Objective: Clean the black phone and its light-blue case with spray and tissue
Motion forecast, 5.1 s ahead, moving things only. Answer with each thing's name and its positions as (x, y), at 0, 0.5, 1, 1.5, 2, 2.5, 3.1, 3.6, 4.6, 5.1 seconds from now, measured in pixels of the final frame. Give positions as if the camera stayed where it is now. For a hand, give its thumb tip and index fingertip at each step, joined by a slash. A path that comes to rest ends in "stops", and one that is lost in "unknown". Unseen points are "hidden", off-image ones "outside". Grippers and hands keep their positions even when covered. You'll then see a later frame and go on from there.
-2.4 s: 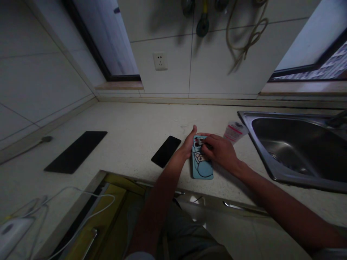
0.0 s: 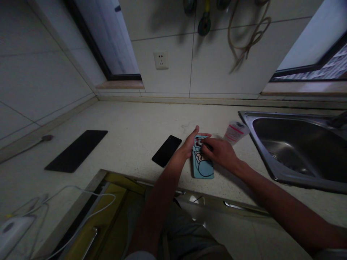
small white tissue: (201, 142) hidden hidden hidden hidden hidden (198, 154) (192, 157) (192, 154) (194, 153)
right hand: (203, 146)/(202, 146) (203, 147)/(201, 147) (202, 148)/(201, 148) (202, 148)/(201, 149) (201, 149)/(201, 149) (200, 151)/(201, 153) (203, 159)/(206, 161) (196, 162)/(195, 163) (194, 160)/(193, 161) (197, 166)/(207, 169)

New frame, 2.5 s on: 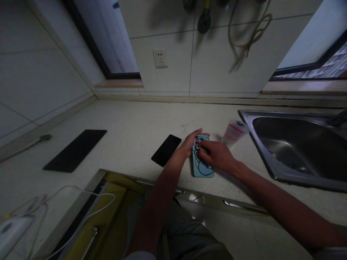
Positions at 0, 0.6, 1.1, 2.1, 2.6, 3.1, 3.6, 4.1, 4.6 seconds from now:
small white tissue: hidden (198, 154) (191, 157) (192, 153) (194, 152) stops
right hand: (200, 151)/(200, 152) (202, 159)/(205, 161) (196, 161)/(194, 162) (193, 160)/(193, 160) (197, 166)/(206, 169) (197, 152)/(204, 157) (195, 156)/(202, 161) stops

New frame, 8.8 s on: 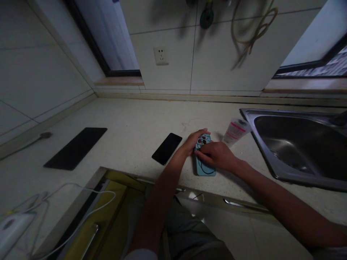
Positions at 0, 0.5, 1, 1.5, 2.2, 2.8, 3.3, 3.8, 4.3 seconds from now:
small white tissue: hidden hidden hidden hidden hidden hidden hidden (196, 147) (201, 134)
left hand: (207, 129)/(210, 134) (207, 129)/(210, 134) (207, 129)/(210, 134) (207, 129)/(210, 134) (207, 129)/(210, 134) (207, 129)/(210, 134) (207, 129)/(210, 134) (203, 126)/(210, 133) (201, 123)/(206, 136)
right hand: (196, 153)/(202, 158) (196, 153)/(202, 159) (196, 154)/(202, 159) (195, 154)/(202, 159) (196, 154)/(202, 159) (196, 153)/(202, 159) (196, 154)/(202, 159) (197, 150)/(203, 156) (203, 138)/(202, 134)

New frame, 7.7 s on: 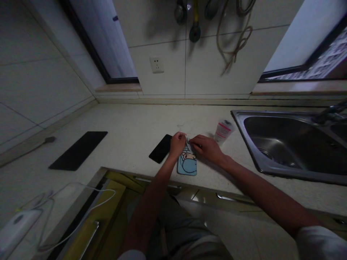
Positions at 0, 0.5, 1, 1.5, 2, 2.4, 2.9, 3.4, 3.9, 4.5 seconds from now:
black phone: (162, 149) (163, 147) (162, 147) (179, 148) (179, 148) (179, 151) (182, 155) stops
small white tissue: (188, 140) (187, 141) (189, 137) (192, 126) (172, 149) (185, 152) (182, 131) (170, 147) (191, 147) (174, 137)
left hand: (184, 137)/(187, 137) (175, 144)/(168, 136) (171, 140)/(164, 138) (172, 133)/(182, 135) (165, 133)/(182, 136) (169, 135)/(184, 136) (170, 136)/(189, 139) (168, 136)/(184, 138) (171, 135)/(188, 138) (172, 137)/(190, 141)
right hand: (194, 145)/(188, 143) (193, 144)/(188, 143) (194, 140)/(189, 136) (196, 126)/(192, 123) (177, 155)/(173, 155) (193, 156)/(188, 158) (187, 132)/(183, 132) (175, 156)/(169, 158) (193, 149)/(186, 150) (181, 138)/(176, 139)

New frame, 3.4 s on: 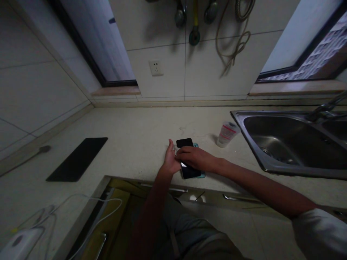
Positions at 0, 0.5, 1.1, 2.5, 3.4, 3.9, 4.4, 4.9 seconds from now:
small white tissue: (176, 152) (197, 150) (179, 141) (190, 161) (184, 139) (177, 151) (188, 164) (208, 164)
left hand: (173, 140)/(189, 142) (176, 139)/(193, 141) (177, 141)/(196, 144) (174, 142)/(186, 140) (178, 141)/(196, 146) (169, 142)/(186, 144) (178, 141)/(190, 145) (189, 147)/(184, 145)
right hand: (182, 161)/(176, 162) (199, 152)/(192, 153) (187, 142)/(181, 143) (197, 169)/(196, 172) (191, 137)/(187, 139) (182, 164)/(177, 164) (200, 173)/(190, 176) (210, 156)/(200, 157)

